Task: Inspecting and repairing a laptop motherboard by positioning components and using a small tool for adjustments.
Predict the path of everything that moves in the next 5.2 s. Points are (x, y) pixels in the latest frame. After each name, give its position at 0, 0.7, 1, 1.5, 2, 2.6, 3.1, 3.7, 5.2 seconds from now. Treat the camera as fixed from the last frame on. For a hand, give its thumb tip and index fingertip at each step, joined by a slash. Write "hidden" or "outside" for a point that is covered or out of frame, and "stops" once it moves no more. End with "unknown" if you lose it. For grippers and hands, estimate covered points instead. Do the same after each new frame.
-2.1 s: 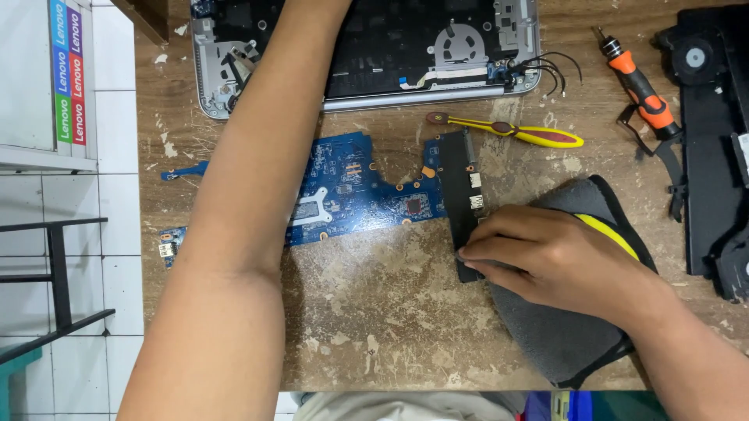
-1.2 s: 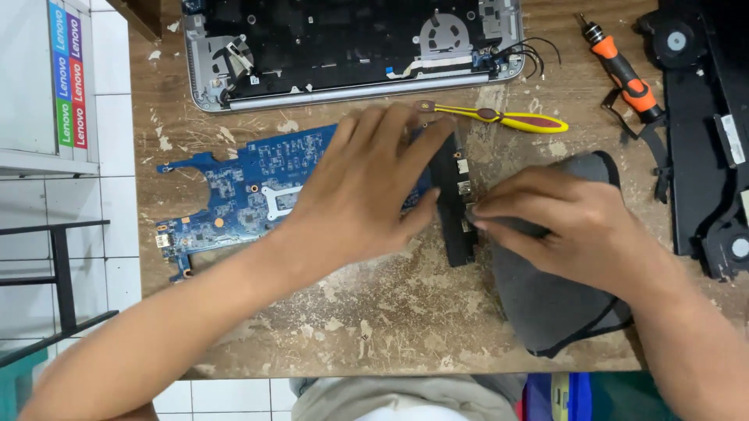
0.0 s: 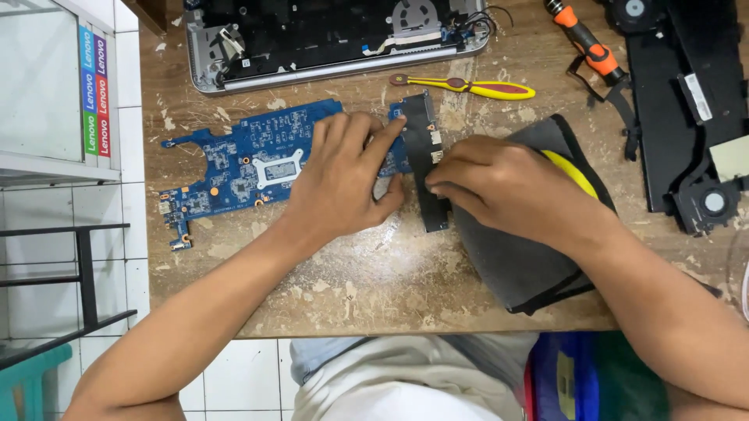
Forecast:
gray and yellow microfiber cloth: (529, 222) (532, 223) (532, 221) (517, 219) (515, 202) (525, 188) (522, 195) (509, 196) (513, 190)
left hand: (402, 175)/(399, 120) (407, 176)/(398, 118) (409, 172)/(399, 116) (407, 175)/(397, 118) (400, 173)/(389, 128) (390, 180)/(388, 134) (387, 176)/(387, 141) (381, 174)/(399, 143) (407, 165)/(397, 149)
right hand: (436, 191)/(430, 183) (434, 216)/(426, 187) (447, 198)/(432, 179) (447, 183)/(441, 166) (453, 159)/(449, 142) (466, 150)/(460, 132) (451, 155)/(441, 145) (439, 156)/(433, 152) (441, 153)/(440, 143)

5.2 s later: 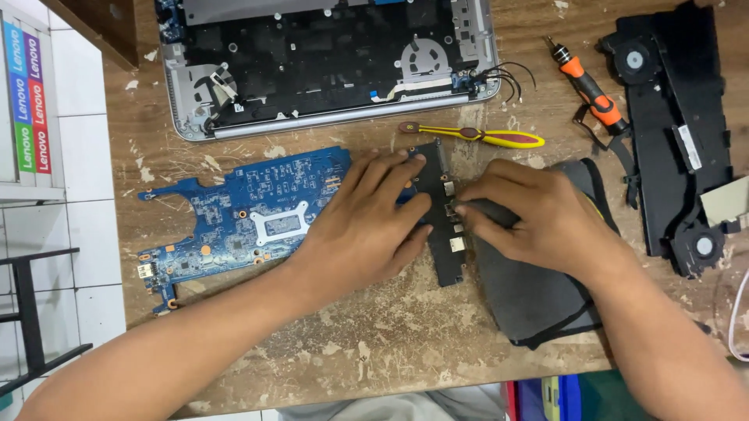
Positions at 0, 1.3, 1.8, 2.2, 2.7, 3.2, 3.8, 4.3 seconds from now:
left hand: (427, 223)/(416, 208) (421, 221)/(427, 195) (424, 226)/(426, 197) (426, 236)/(427, 195) (425, 245)/(436, 194) (426, 252)/(436, 184) stops
right hand: (462, 212)/(460, 201) (456, 187)/(456, 177) (458, 190)/(456, 181) (455, 195)/(454, 186) (456, 189)/(455, 180) (460, 188)/(457, 178) (463, 197)/(460, 191) (465, 204)/(464, 200)

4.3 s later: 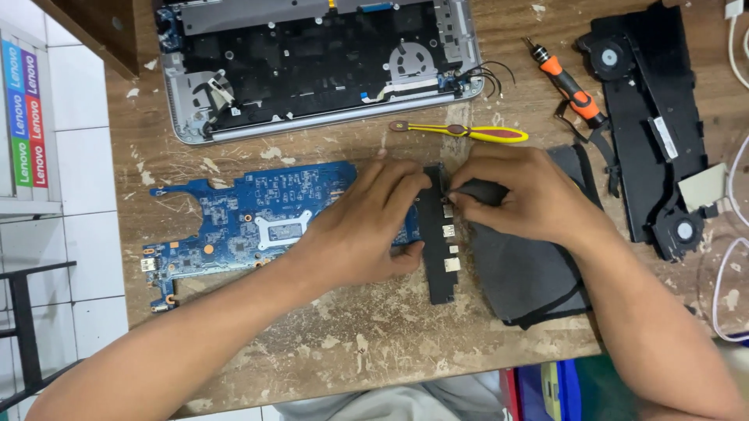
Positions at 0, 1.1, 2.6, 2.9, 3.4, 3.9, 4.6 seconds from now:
gray and yellow microfiber cloth: (529, 240) (543, 249) (563, 259) (565, 255) (561, 259) (550, 245) (495, 211)
left hand: (422, 245)/(425, 182) (420, 233)/(416, 173) (421, 235)/(421, 186) (424, 239)/(424, 211) (450, 285)/(436, 237) (441, 294)/(430, 236) (428, 290)/(428, 256)
right hand: (455, 198)/(454, 195) (459, 226)/(457, 224) (464, 249)/(457, 245) (478, 243)/(473, 237) (471, 245)/(466, 242) (471, 218)/(469, 209) (420, 157)/(419, 152)

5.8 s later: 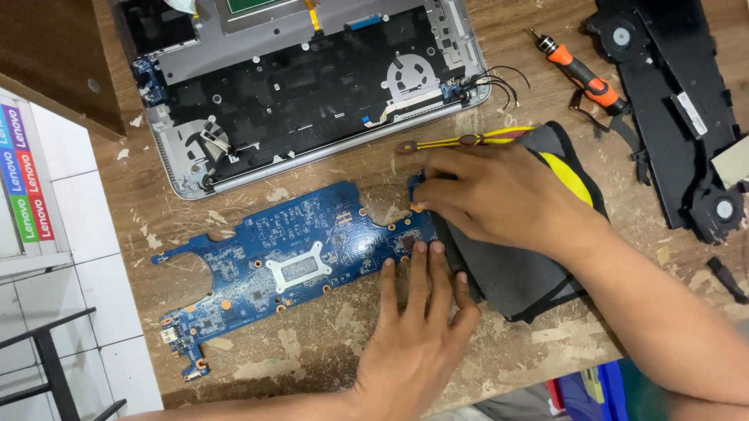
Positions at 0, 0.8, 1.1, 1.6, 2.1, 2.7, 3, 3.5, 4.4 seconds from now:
gray and yellow microfiber cloth: (521, 226) (537, 232) (520, 230) (515, 236) (513, 236) (516, 244) (519, 246) (520, 242) (522, 217)
left hand: (465, 314)/(458, 281) (471, 325)/(458, 282) (468, 313)/(455, 283) (462, 315)/(452, 286) (462, 319)/(453, 282) (471, 327)/(455, 288) (474, 325)/(459, 294) (486, 317)/(466, 292) (497, 295)/(475, 277)
right hand: (431, 192)/(430, 195) (446, 208)/(443, 209) (440, 208)/(417, 206) (436, 214)/(419, 215) (434, 214)/(420, 220) (422, 216)/(417, 215) (426, 218)/(420, 217) (423, 221)/(415, 219) (430, 209)/(424, 208)

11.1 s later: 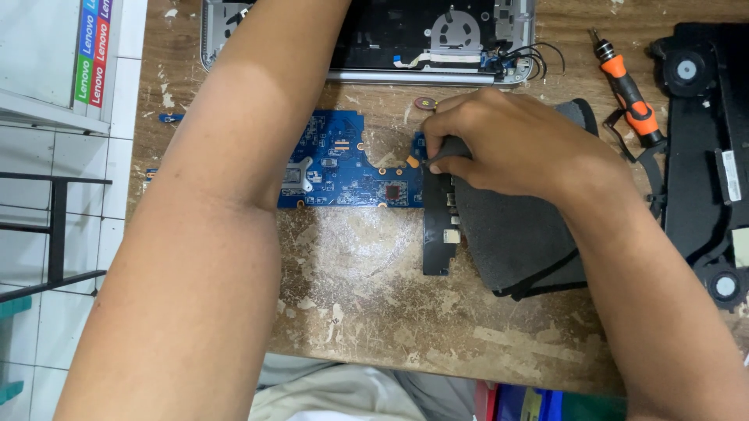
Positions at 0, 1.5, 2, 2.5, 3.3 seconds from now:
right hand: (443, 169)/(435, 159) (440, 168)/(435, 161) (436, 172)/(431, 161) (436, 170)/(430, 162) (439, 145)/(432, 134)

